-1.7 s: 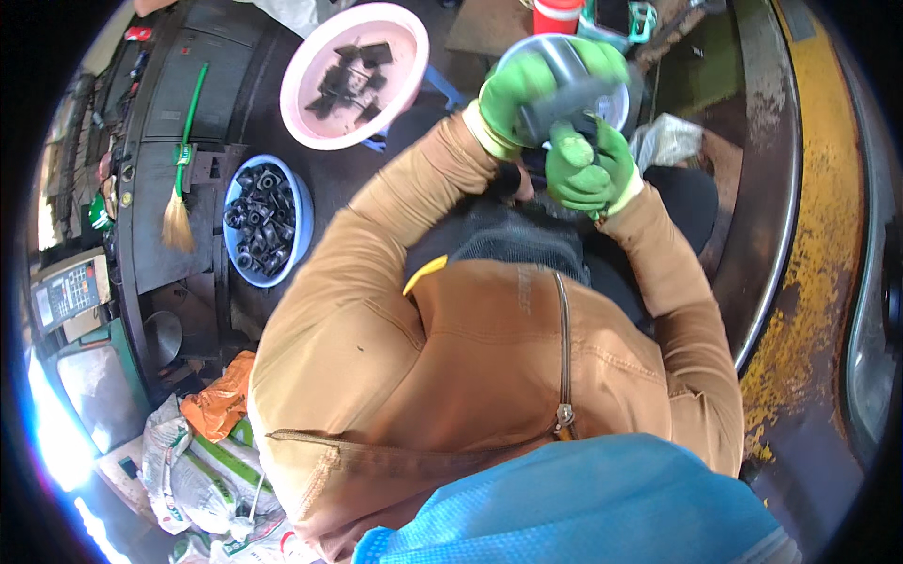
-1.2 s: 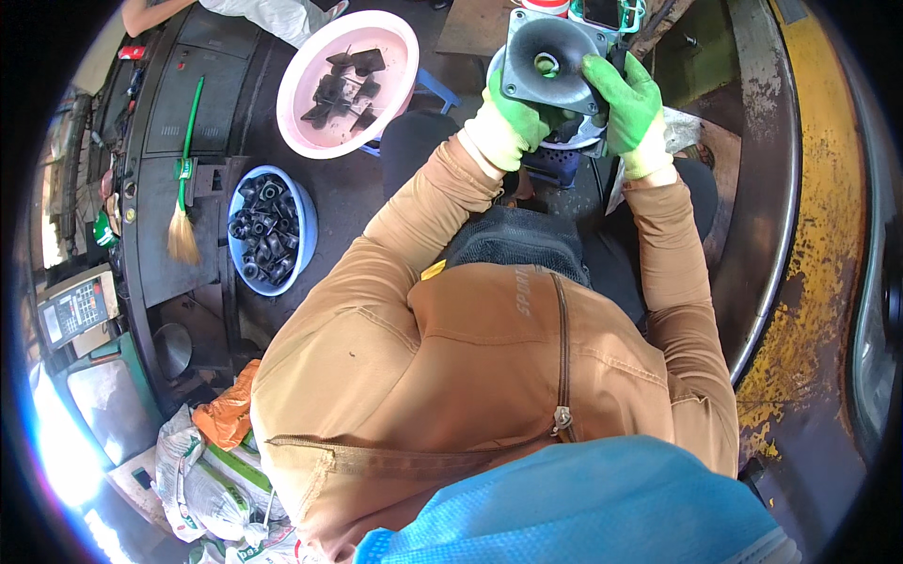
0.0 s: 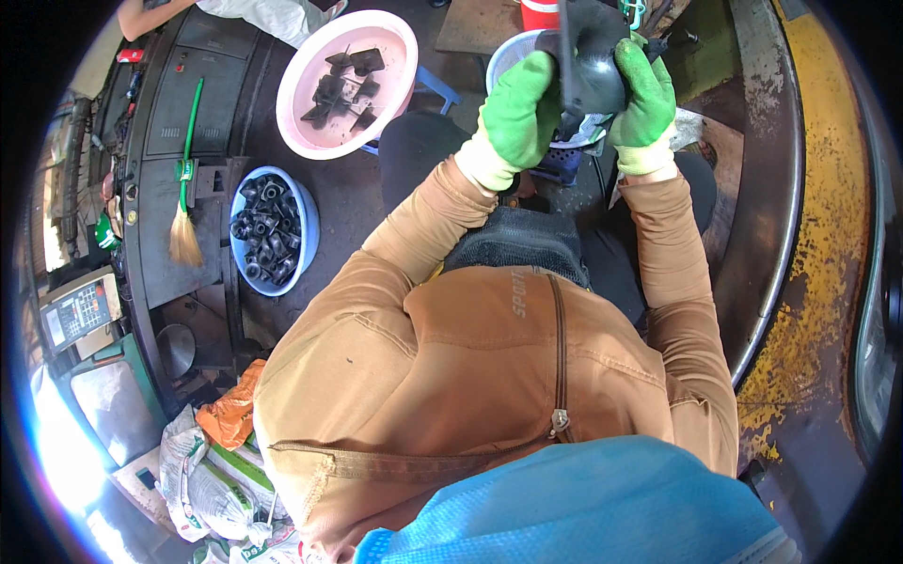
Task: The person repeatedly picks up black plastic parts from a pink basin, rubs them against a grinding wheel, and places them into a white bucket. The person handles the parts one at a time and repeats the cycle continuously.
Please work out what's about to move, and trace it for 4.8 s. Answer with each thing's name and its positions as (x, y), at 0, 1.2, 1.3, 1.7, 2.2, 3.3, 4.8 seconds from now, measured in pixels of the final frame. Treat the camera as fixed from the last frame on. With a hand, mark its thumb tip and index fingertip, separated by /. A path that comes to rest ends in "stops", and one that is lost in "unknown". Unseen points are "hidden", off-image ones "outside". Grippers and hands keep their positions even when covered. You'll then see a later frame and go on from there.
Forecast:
black plastic horn with square flange: (590, 59) (603, 59) (607, 59) (530, 45) (326, 91) hidden hidden
green and black utility knife: (652, 51) (562, 143) (562, 138) (609, 52) (593, 63) (642, 106) (624, 107)
left hand: (528, 55)/(558, 43) (622, 92)/(595, 32) (620, 95)/(591, 30) (521, 63)/(521, 23) (345, 91)/(326, 77) (281, 207)/(278, 203) (605, 70)/(584, 18)
right hand: (625, 51)/(612, 32) (548, 103)/(531, 84) (550, 102)/(538, 78) (582, 44)/(578, 33) (595, 34)/(580, 38) (626, 61)/(615, 69) (618, 62)/(603, 57)

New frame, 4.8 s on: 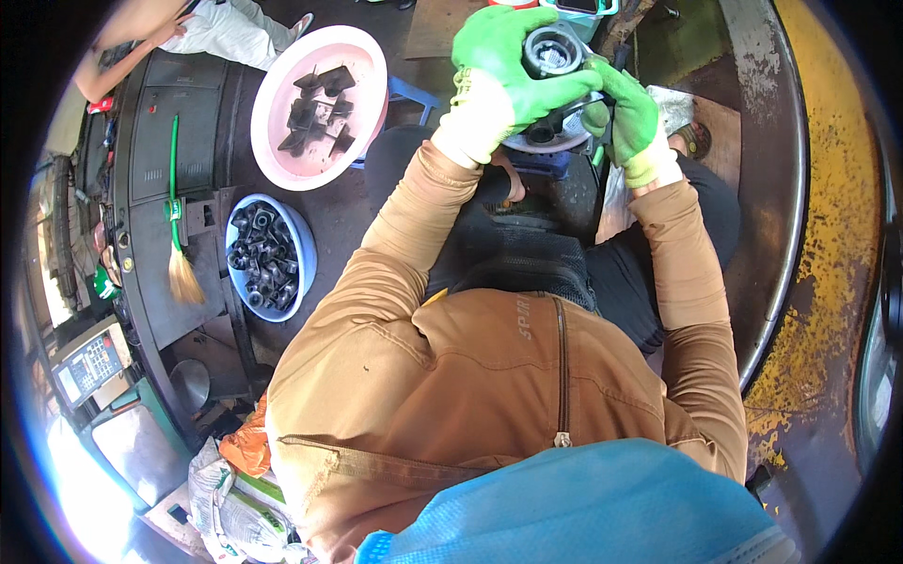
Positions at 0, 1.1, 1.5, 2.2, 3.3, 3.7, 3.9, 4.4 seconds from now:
black plastic horn with square flange: (555, 59) (596, 86) (593, 68) (575, 90) (579, 87) (570, 105) (556, 124) (578, 65)
left hand: (583, 76)/(552, 18) (635, 121)/(597, 39) (614, 69)/(584, 36) (604, 113)/(598, 61) (615, 115)/(599, 53) (593, 140)/(602, 85) (567, 167)/(596, 118) (605, 108)/(582, 17)
right hand: (598, 62)/(580, 57) (566, 100)/(570, 59) (553, 84)/(571, 46) (542, 134)/(543, 75) (536, 105)/(542, 50) (531, 156)/(522, 87) (543, 160)/(520, 98) (548, 83)/(557, 27)

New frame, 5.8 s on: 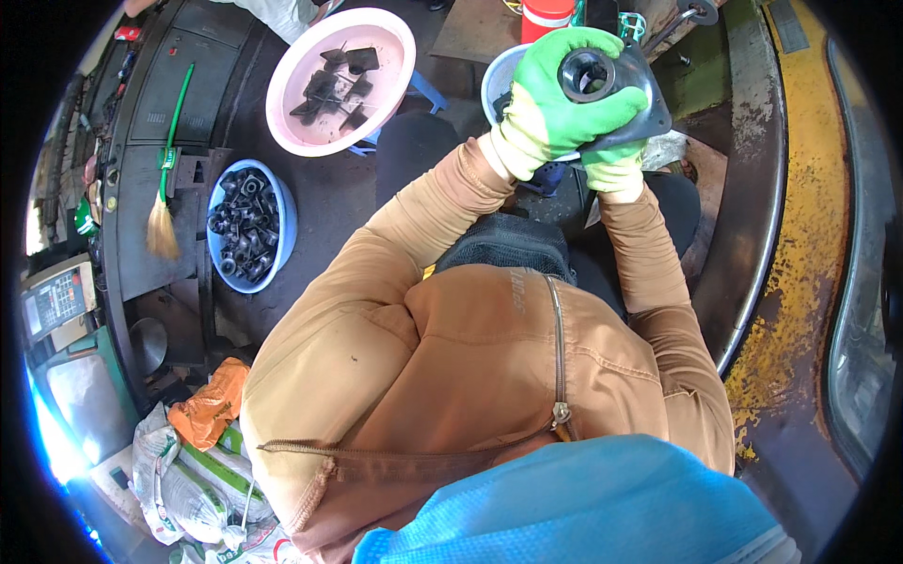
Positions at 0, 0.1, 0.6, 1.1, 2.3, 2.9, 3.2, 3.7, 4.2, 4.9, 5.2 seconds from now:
black plastic horn with square flange: (604, 87) (608, 94) (583, 135) (520, 32) (617, 71) (629, 80) (636, 74) (644, 69) (602, 62) (609, 90) (609, 92)
green and black utility knife: hidden hidden hidden (607, 71) (579, 148) (587, 158) (597, 152) (599, 147) (581, 152) hidden hidden
left hand: (630, 111)/(616, 59) (630, 119)/(619, 69) (592, 176)/(612, 130) (556, 40)/(540, 8) (575, 63)/(592, 34) (602, 81)/(610, 51) (617, 71)/(607, 48) (631, 116)/(634, 46) (591, 84)/(574, 58) (627, 108)/(625, 70) (631, 111)/(619, 60)
right hand: (573, 90)/(581, 57) (573, 96)/(585, 59) (555, 171)/(549, 107) (589, 58)/(582, 65) (610, 75)/(587, 72) (607, 82)/(592, 88) (610, 75)/(587, 77) (607, 98)/(588, 75) (584, 72)/(569, 86) (625, 92)/(601, 62) (579, 118)/(593, 69)

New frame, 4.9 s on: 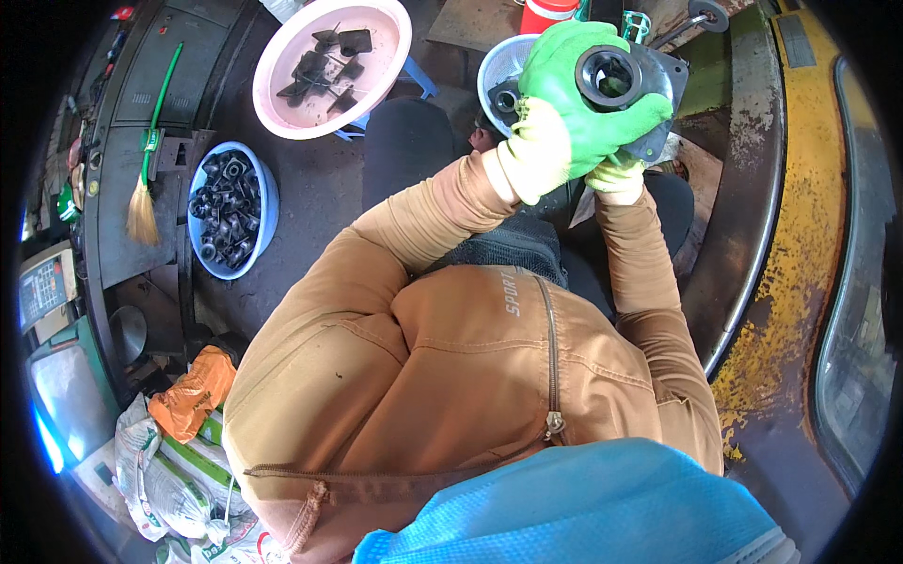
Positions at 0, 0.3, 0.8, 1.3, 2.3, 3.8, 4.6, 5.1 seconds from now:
black plastic horn with square flange: (621, 87) (621, 90) (599, 86) (607, 103) (558, 63) (510, 53) (306, 228) (205, 217)
green and black utility knife: hidden hidden hidden hidden (630, 67) (613, 77) (641, 125) (642, 119)
left hand: (638, 108)/(640, 70) (643, 111)/(635, 59) (585, 118)/(638, 57) (628, 134)/(640, 86) (541, 34)/(567, 30) (543, 89)/(540, 55) (315, 228)/(305, 233) (225, 213)/(223, 213)
right hand: (631, 91)/(609, 58) (585, 112)/(604, 65) (550, 117)/(563, 56) (559, 114)/(583, 68) (601, 62)/(594, 44) (632, 63)/(594, 39) (642, 81)/(622, 93) (664, 84)/(646, 96)

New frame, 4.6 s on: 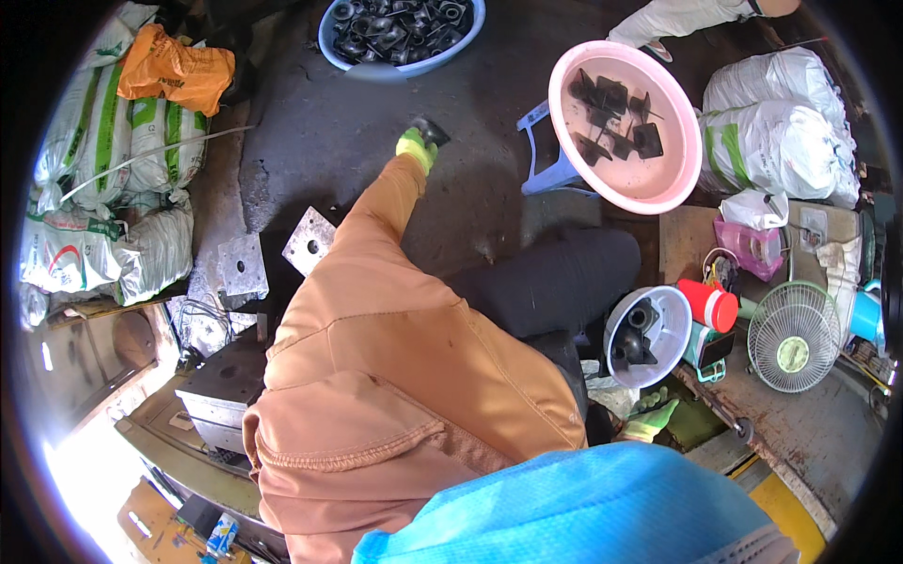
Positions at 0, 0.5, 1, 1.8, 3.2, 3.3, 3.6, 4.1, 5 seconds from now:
black plastic horn with square flange: (430, 133) (405, 4) hidden hidden hidden hidden hidden hidden hidden
black plastic horn with square flange: hidden hidden hidden (657, 321) (679, 436) (679, 436) (672, 432) (685, 451) (724, 408)
green and black utility knife: (649, 410) (656, 415) (665, 420) (658, 435) hidden hidden hidden hidden (595, 500)
left hand: (435, 143)/(423, 132) (416, 28)/(414, 24) (548, 119)/(562, 115) (643, 327)/(671, 315) (670, 456)/(691, 442) (666, 455)/(687, 443) (663, 442)/(676, 448) (674, 462)/(699, 457) (705, 446)/(723, 439)
right hand: (680, 400)/(666, 388) (682, 411)/(668, 402) (674, 407)/(681, 396) (682, 435)/(683, 414) (649, 415)/(682, 405) (645, 418)/(678, 404) (655, 415)/(680, 391) (674, 421)/(697, 417) (627, 502)/(627, 487)

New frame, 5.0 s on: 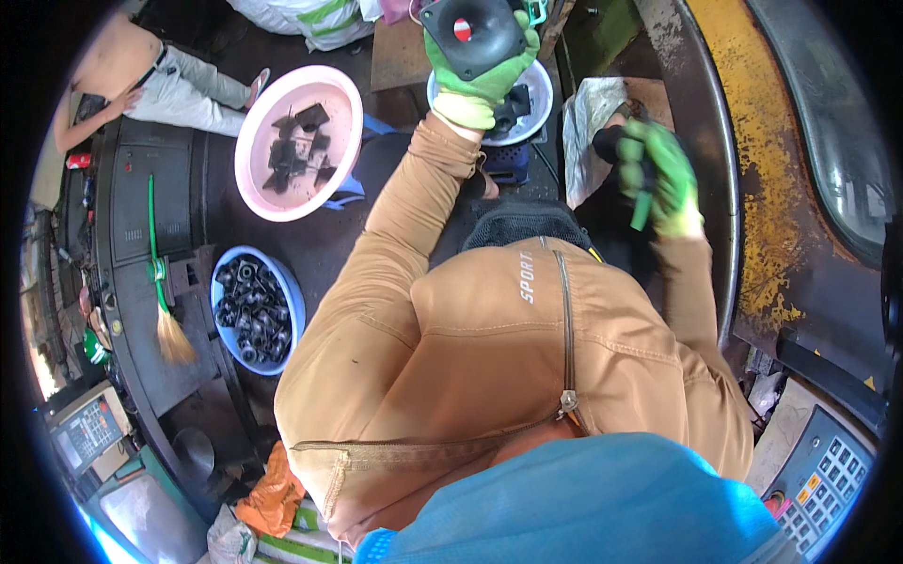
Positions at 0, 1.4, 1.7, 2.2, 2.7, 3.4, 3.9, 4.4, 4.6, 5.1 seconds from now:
black plastic horn with square flange: (471, 31) (760, 87) (736, 44) (708, 32) (677, 81) (378, 97) (346, 114) (315, 134) (416, 95) (505, 58)
black plastic horn with square flange: hidden hidden hidden hidden hidden (367, 58) (326, 125) stops
green and black utility knife: (645, 186) hidden hidden hidden hidden (740, 15) outside (803, 73) (825, 105) (852, 236)
yellow sliding machine door with window: (797, 148) hidden hidden hidden hidden hidden hidden (768, 5) (791, 32) (817, 130)
left hand: (540, 38)/(526, 12) (767, 88)/(775, 88) (744, 44)/(743, 37) (713, 21)/(711, 7) (686, 61)/(689, 64) (368, 93)/(370, 81) (320, 148)/(322, 142) (300, 131)/(305, 113) (440, 92)/(431, 76) (539, 73)/(537, 43)

